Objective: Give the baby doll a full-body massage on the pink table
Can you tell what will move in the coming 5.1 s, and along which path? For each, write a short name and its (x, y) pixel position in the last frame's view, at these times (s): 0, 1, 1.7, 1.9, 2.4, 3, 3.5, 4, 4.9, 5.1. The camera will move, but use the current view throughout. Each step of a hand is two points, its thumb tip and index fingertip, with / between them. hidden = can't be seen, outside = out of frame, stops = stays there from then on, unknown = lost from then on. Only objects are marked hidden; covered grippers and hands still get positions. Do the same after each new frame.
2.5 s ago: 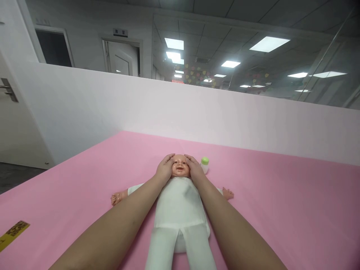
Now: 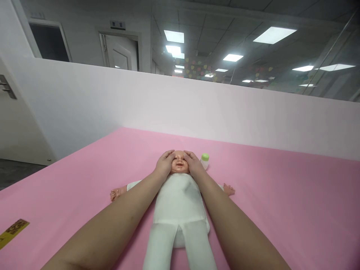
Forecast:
baby doll in white bodysuit: (179, 200) (179, 200) (178, 195) (178, 191) stops
left hand: (175, 154)/(174, 151) (176, 154)/(174, 151) (180, 164)/(171, 151) (179, 161)/(171, 150) (174, 157)/(170, 151) (178, 158)/(173, 152) (177, 160)/(169, 151) (172, 155)/(170, 151) (176, 158)/(169, 151) (174, 156)/(171, 151)
right hand: (184, 155)/(184, 152) (186, 155)/(184, 151) (179, 167)/(188, 149) (180, 163)/(188, 149) (183, 160)/(188, 150) (182, 158)/(187, 150) (181, 160)/(187, 149) (187, 156)/(186, 150) (182, 159)/(187, 150) (184, 158)/(187, 150)

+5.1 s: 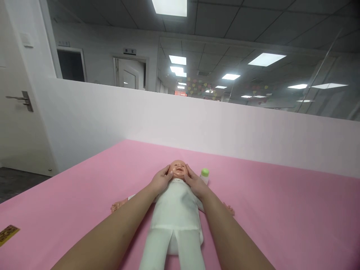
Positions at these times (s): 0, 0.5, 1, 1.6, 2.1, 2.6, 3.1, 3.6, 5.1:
right hand: (184, 173)/(187, 164) (179, 175)/(187, 164) (183, 173)/(187, 164) (180, 174)/(186, 164) (182, 175)/(187, 164) (184, 171)/(186, 164) (180, 176)/(187, 164) (186, 170)/(186, 164) (191, 182)/(190, 174)

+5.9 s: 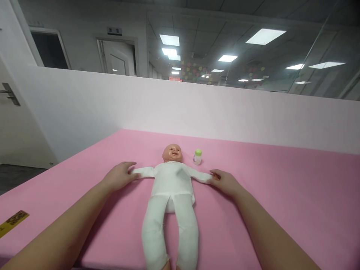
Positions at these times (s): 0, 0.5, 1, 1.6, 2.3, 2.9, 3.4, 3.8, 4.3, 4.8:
right hand: (210, 180)/(211, 172) (199, 160)/(200, 148) (196, 162)/(196, 150) (173, 168)/(172, 151) (144, 213)/(151, 172) (155, 190)/(162, 165) (145, 209)/(153, 169) (151, 198)/(160, 167) (142, 215)/(152, 169) (145, 212)/(154, 169)

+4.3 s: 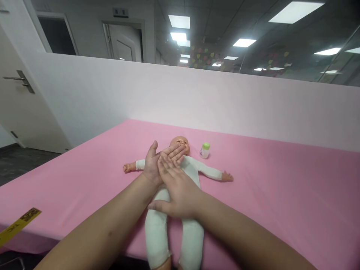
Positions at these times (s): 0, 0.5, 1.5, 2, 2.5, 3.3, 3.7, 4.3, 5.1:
left hand: (158, 141)/(180, 145) (150, 138)/(170, 142) (149, 138)/(168, 141) (158, 141)/(178, 146) (156, 140)/(175, 143) (175, 171)/(178, 159) (175, 170)/(178, 158) (176, 176)/(181, 172) (180, 170)/(181, 156)
right hand: (148, 206)/(159, 160) (151, 202)/(160, 160) (151, 206)/(159, 162) (153, 194)/(162, 158) (149, 208)/(158, 161) (190, 193)/(178, 181) (182, 206)/(173, 183) (189, 167)/(186, 156) (189, 172)/(187, 158)

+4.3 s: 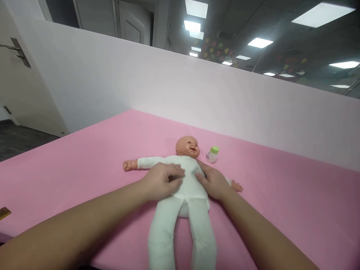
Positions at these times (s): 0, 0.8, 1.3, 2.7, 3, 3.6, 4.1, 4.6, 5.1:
left hand: (183, 183)/(188, 178) (187, 175)/(188, 158) (179, 166)/(177, 156) (186, 208)/(197, 210) (188, 186)/(196, 174) (180, 166)/(179, 156) (177, 165)/(177, 156) (178, 166)/(177, 157) (181, 190)/(187, 191)
right hand: (196, 173)/(193, 159) (196, 178)/(194, 161) (195, 213)/(185, 206) (197, 172)/(195, 161) (195, 172)/(194, 161) (194, 176)/(195, 163) (187, 229)/(172, 208) (191, 174)/(191, 160) (196, 172)/(193, 161)

